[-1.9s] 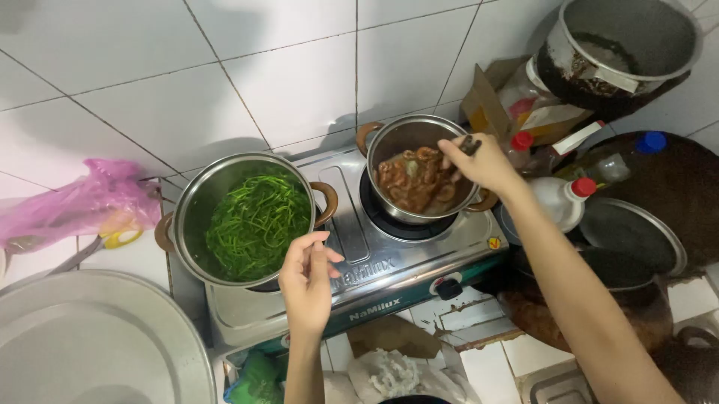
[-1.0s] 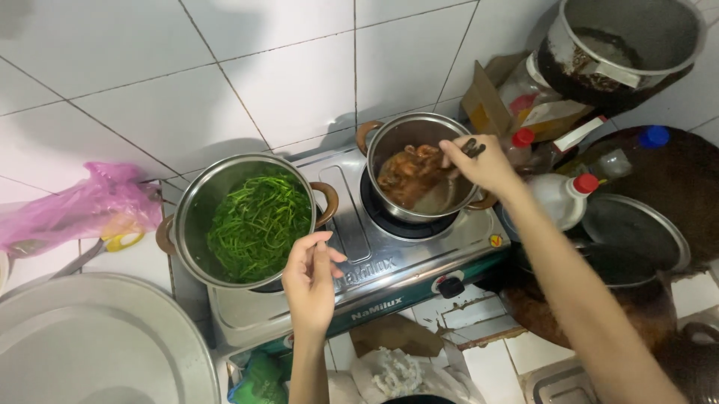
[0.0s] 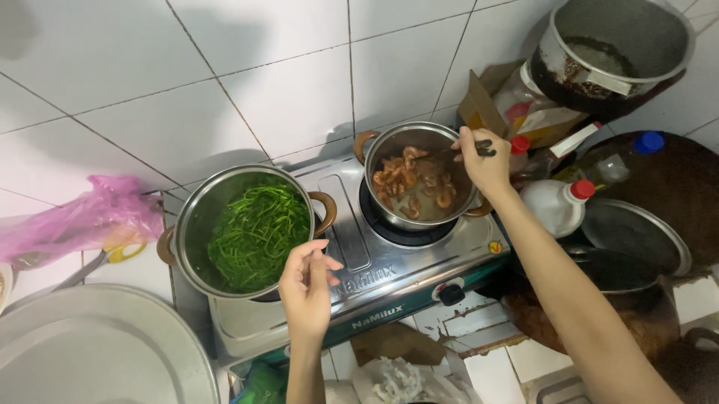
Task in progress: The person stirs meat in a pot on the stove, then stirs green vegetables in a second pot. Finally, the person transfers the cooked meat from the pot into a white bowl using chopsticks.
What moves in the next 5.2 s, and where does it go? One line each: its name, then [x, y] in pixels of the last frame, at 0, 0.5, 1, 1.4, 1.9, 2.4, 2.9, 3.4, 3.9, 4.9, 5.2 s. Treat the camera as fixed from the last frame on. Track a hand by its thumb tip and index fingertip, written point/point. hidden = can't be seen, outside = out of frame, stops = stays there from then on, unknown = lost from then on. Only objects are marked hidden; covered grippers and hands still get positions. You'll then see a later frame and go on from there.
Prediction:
dark wooden chopstick: [458, 150] [484, 169] [435, 146] [473, 155] [430, 163] [477, 174] [435, 160] [459, 173] [451, 170] [471, 154] [445, 158]
dark wooden chopstick: [461, 155] [487, 171] [437, 149] [476, 158] [432, 166] [480, 176] [437, 163] [462, 176] [454, 173] [474, 156] [448, 162]
right hand: [463, 128]/[456, 144] [474, 141]/[473, 164] [430, 128]/[427, 144] [457, 138]/[467, 160] [420, 149]/[420, 158] [469, 147]/[470, 172] [430, 149]/[433, 154] [449, 159]/[449, 174] [441, 153]/[444, 168] [458, 128]/[459, 161] [442, 131]/[438, 154]

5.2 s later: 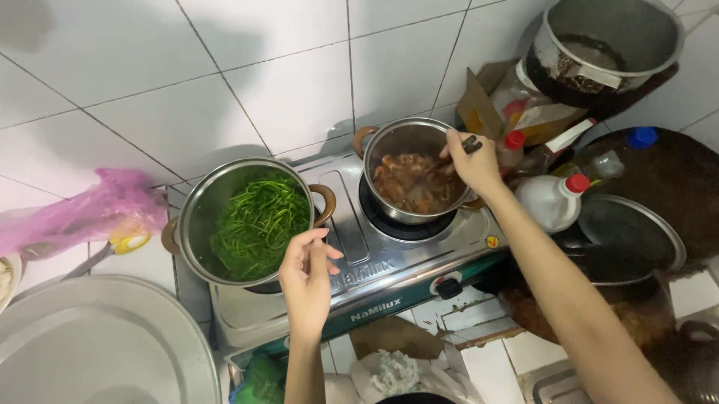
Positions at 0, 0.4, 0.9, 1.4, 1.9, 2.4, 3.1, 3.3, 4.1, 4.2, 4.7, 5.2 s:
dark wooden chopstick: [452, 158] [435, 165] [436, 155] [473, 144] [440, 150] [471, 160] [467, 157] [468, 165] [474, 164] [469, 164] [457, 155] [440, 156]
dark wooden chopstick: [455, 162] [438, 168] [439, 158] [476, 146] [442, 154] [474, 162] [471, 160] [471, 167] [478, 166] [473, 167] [460, 159] [442, 160]
right hand: [449, 131]/[445, 154] [428, 148]/[428, 164] [431, 137]/[432, 154] [457, 126]/[466, 151] [438, 131]/[431, 145] [456, 145]/[466, 163] [452, 139]/[457, 162] [452, 150]/[459, 170] [465, 137]/[468, 162] [458, 145]/[462, 166] [448, 140]/[451, 151] [432, 146]/[435, 163]

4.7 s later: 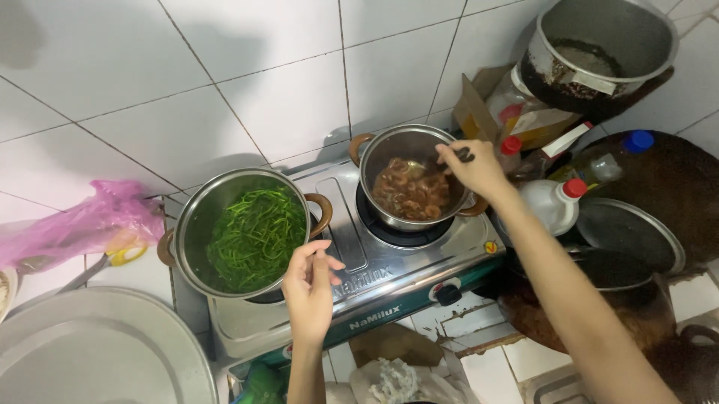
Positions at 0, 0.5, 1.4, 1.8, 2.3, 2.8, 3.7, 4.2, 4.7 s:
dark wooden chopstick: [448, 160] [432, 162] [427, 163] [435, 162] [427, 165] [468, 171] [470, 166] [439, 160] [441, 176]
dark wooden chopstick: [452, 164] [434, 165] [429, 166] [438, 165] [429, 170] [471, 174] [473, 168] [442, 163] [445, 179]
right hand: [439, 145]/[442, 157] [423, 153]/[427, 168] [418, 151]/[419, 166] [421, 154]/[431, 165] [428, 153]/[425, 164] [450, 155]/[460, 173] [452, 147]/[460, 169] [430, 146]/[432, 151] [428, 164]/[435, 183]

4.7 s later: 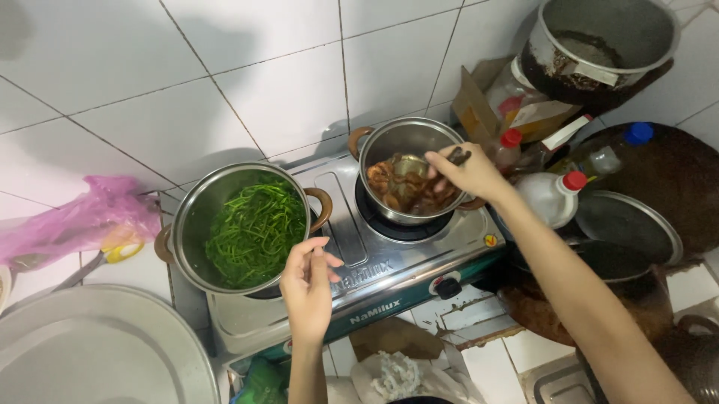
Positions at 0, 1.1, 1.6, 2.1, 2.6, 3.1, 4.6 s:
dark wooden chopstick: [442, 169] [436, 148] [470, 143] [464, 154] [492, 170] [449, 175] [266, 186]
dark wooden chopstick: [445, 173] [439, 153] [473, 146] [466, 159] [493, 173] [450, 179] [290, 196]
green leafy vegetables: [255, 233] [255, 233] [255, 233] [255, 233] [255, 233] [255, 233] [275, 253]
left hand: [320, 250]/[327, 240] [318, 248]/[324, 238] [318, 250]/[324, 240] [316, 251]/[323, 240] [313, 249]/[321, 239] [243, 272]/[250, 259] [272, 204]/[268, 180]
right hand: [428, 157]/[435, 177] [423, 136]/[422, 155] [455, 127]/[458, 148] [467, 138]/[459, 153] [538, 141]/[511, 163] [504, 133]/[480, 167] [264, 192]/[281, 181]

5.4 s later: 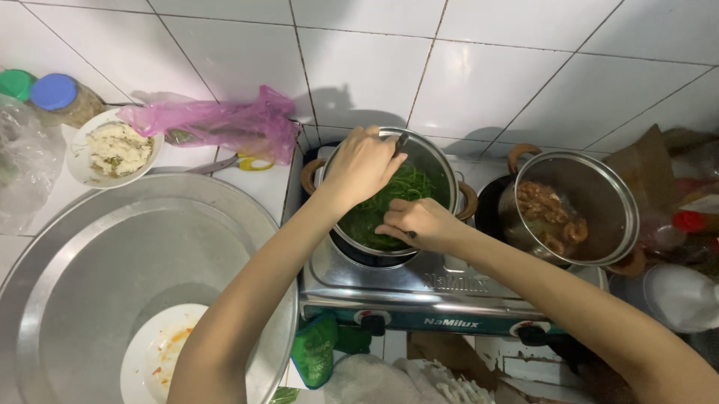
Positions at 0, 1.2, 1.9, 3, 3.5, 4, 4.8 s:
dark wooden chopstick: [397, 147] [337, 141] [393, 151] [378, 170] [358, 182] [370, 209] [377, 213]
dark wooden chopstick: [407, 231] [424, 155] [432, 226] [450, 129] [457, 190] [413, 174] [425, 171]
left hand: [402, 156]/[389, 148] [356, 138]/[348, 141] [403, 155]/[391, 155] [385, 173]/[373, 171] [371, 184]/[358, 188] [374, 218]/[364, 219] [385, 218]/[376, 217]
right hand: [379, 235]/[395, 230] [423, 112]/[425, 141] [410, 233]/[409, 232] [452, 95]/[448, 130] [439, 169]/[450, 203] [403, 145]/[413, 176] [409, 159]/[419, 176]

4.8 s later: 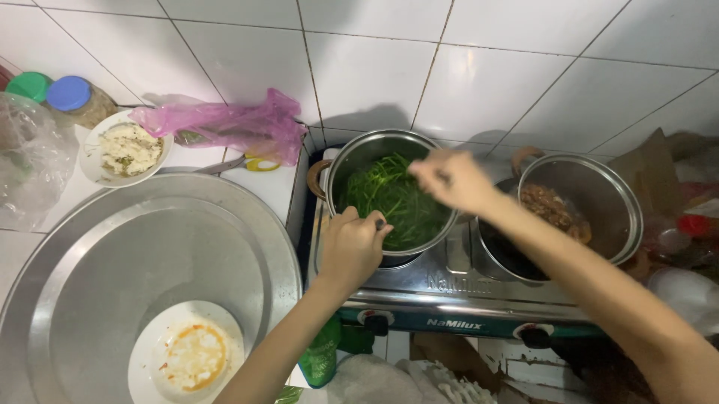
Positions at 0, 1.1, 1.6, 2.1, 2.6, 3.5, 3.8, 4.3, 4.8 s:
dark wooden chopstick: [382, 222] [348, 195] [350, 203] [386, 204] [494, 236] [524, 220] [509, 236] [634, 217] [638, 214]
dark wooden chopstick: [429, 180] [446, 237] [469, 211] [483, 218] [509, 254] [531, 219] [516, 238] [636, 220] [641, 218]
green leafy vegetables: [392, 202] [399, 200] [403, 204] [413, 203] [405, 214] stops
left hand: [389, 228]/[381, 226] [358, 194]/[351, 191] [358, 200]/[354, 196] [398, 205]/[391, 197] [496, 261]/[510, 242] [522, 273]/[507, 243] [510, 240]/[519, 243] [530, 279]/[539, 268] [462, 258]/[468, 248]
right hand: [413, 168]/[424, 185] [422, 234]/[441, 236] [457, 199]/[462, 212] [474, 209]/[477, 216] [484, 262]/[509, 215] [612, 230]/[593, 188] [580, 265]/[557, 266] [675, 190]/[638, 203] [630, 186]/[615, 213]

